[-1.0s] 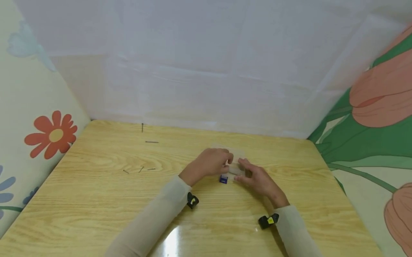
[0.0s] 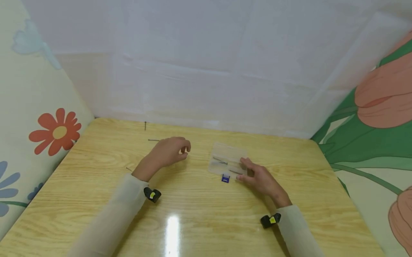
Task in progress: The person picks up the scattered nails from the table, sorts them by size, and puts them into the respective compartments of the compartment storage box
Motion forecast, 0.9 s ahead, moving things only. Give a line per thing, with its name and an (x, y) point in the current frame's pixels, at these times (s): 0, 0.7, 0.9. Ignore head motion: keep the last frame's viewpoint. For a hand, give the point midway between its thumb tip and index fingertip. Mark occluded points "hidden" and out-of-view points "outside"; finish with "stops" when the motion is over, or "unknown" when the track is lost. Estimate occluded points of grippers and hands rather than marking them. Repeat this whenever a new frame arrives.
left hand: (181, 154) (151, 142) (147, 140)

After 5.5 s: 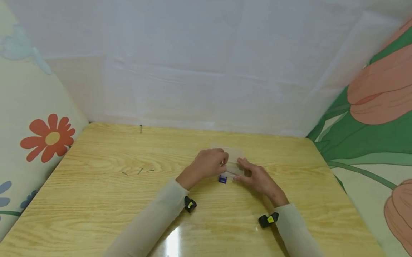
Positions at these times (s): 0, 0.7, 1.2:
left hand: (217, 165) (188, 155) (160, 142)

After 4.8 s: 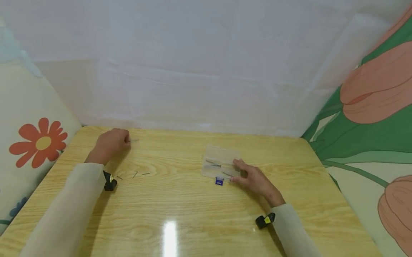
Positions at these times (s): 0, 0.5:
long dark nail: (133, 141) (146, 141)
left hand: (119, 143) (134, 143)

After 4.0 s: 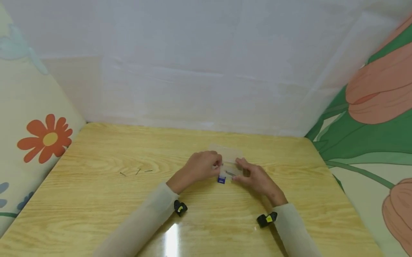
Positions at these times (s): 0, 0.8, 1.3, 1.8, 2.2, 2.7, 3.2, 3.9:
left hand: (212, 168) (184, 166) (163, 165) (146, 166) (143, 171) (141, 172) (137, 173) (140, 173)

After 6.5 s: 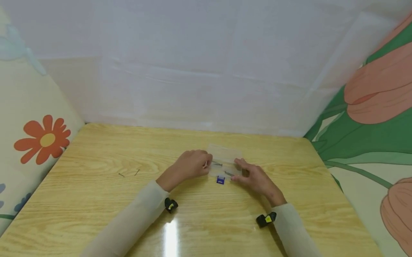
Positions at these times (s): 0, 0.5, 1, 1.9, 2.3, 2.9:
left hand: (199, 167) (193, 170) (183, 171) (134, 169) (117, 175) (111, 178)

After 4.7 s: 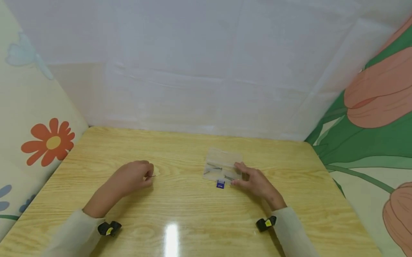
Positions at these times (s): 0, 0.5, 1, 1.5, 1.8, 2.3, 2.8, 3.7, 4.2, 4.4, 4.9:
short dark nail: (153, 176) (188, 172) (210, 171) stops
left hand: (142, 179) (177, 174) (196, 171) (201, 171) (200, 171) (183, 171) (165, 172) (134, 177) stops

